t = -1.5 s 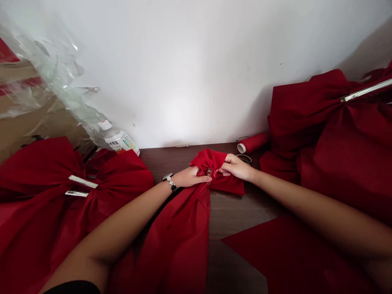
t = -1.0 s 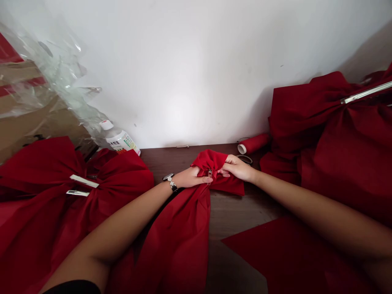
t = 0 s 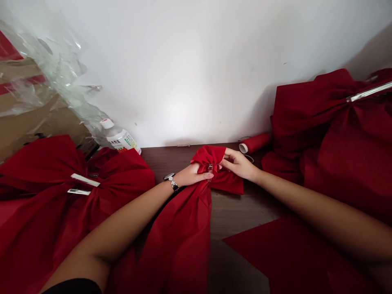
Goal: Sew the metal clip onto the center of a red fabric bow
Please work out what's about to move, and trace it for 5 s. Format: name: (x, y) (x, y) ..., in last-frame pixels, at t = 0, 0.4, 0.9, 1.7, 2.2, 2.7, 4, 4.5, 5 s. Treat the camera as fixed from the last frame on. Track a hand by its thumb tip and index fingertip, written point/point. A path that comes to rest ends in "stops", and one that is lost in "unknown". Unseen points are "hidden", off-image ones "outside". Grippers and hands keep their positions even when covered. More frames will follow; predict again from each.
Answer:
left hand: (214, 175)/(216, 163) (213, 174)/(214, 164) (215, 173)/(212, 167) (215, 175)/(211, 157) (216, 174)/(211, 160) (214, 171)/(211, 156) (207, 164)/(206, 165) stops

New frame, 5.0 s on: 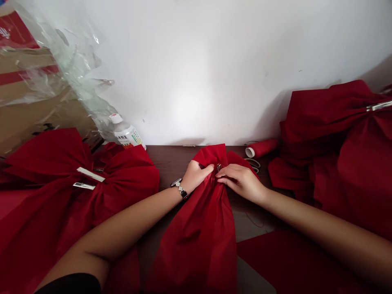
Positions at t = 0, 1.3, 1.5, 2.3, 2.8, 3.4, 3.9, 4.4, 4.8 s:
left hand: (214, 164)/(215, 164) (215, 164)/(216, 161) (215, 164)/(217, 158) (220, 167)/(221, 163) (219, 167)/(218, 163) (221, 168)/(220, 170) (216, 162)/(218, 158) (217, 165)/(220, 162) (220, 171)/(224, 165)
right hand: (219, 181)/(218, 180) (221, 180)/(217, 179) (220, 179)/(218, 177) (227, 177)/(232, 183) (227, 179)/(233, 185) (226, 177)/(232, 184) (220, 175)/(229, 165) (226, 175)/(224, 165) (227, 171)/(235, 172)

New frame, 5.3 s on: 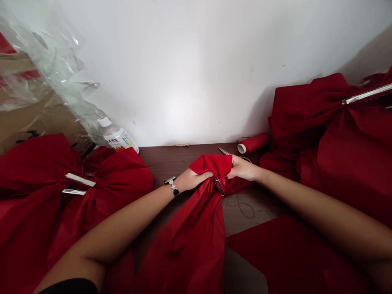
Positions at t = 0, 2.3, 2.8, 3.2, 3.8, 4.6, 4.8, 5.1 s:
left hand: (214, 173)/(216, 166) (213, 172)/(216, 164) (208, 165)/(211, 164) (209, 165)/(210, 167) (216, 171)/(215, 160) (220, 186)/(220, 173) stops

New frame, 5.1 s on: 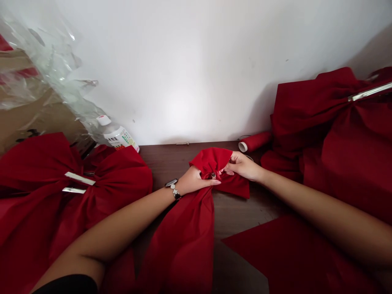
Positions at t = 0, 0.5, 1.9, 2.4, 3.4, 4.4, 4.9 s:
left hand: (220, 183)/(219, 174) (220, 187)/(222, 181) (220, 186)/(221, 183) (220, 186)/(222, 185) (218, 173)/(217, 169) (217, 173)/(212, 156) (218, 173)/(212, 161)
right hand: (219, 169)/(224, 169) (217, 172)/(217, 175) (221, 171)/(215, 174) (219, 172)/(214, 176) (220, 168)/(221, 170) (245, 161)/(238, 164) unknown

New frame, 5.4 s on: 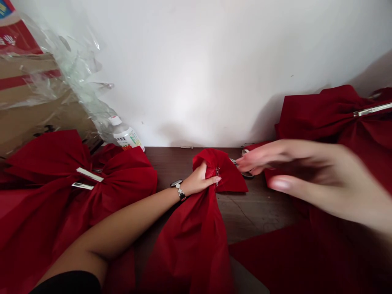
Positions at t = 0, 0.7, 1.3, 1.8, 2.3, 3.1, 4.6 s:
left hand: (221, 178)/(217, 161) (222, 180)/(214, 166) (218, 181)/(212, 172) (221, 180)/(211, 171) (220, 179)/(211, 171) (221, 180)/(212, 170) (222, 191)/(223, 174)

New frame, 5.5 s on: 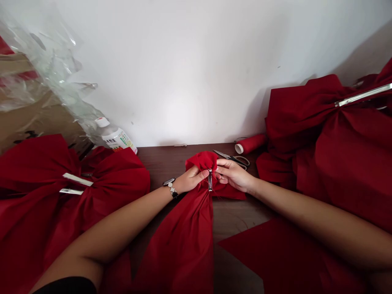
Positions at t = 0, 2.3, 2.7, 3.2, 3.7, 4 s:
left hand: (209, 171)/(215, 171) (215, 182)/(214, 170) (211, 177)/(210, 173) (215, 189)/(217, 177) stops
right hand: (213, 169)/(212, 169) (251, 133)/(249, 128) (216, 169)/(218, 168) (216, 169)/(219, 170) (217, 169)/(218, 169) (217, 172)/(220, 174)

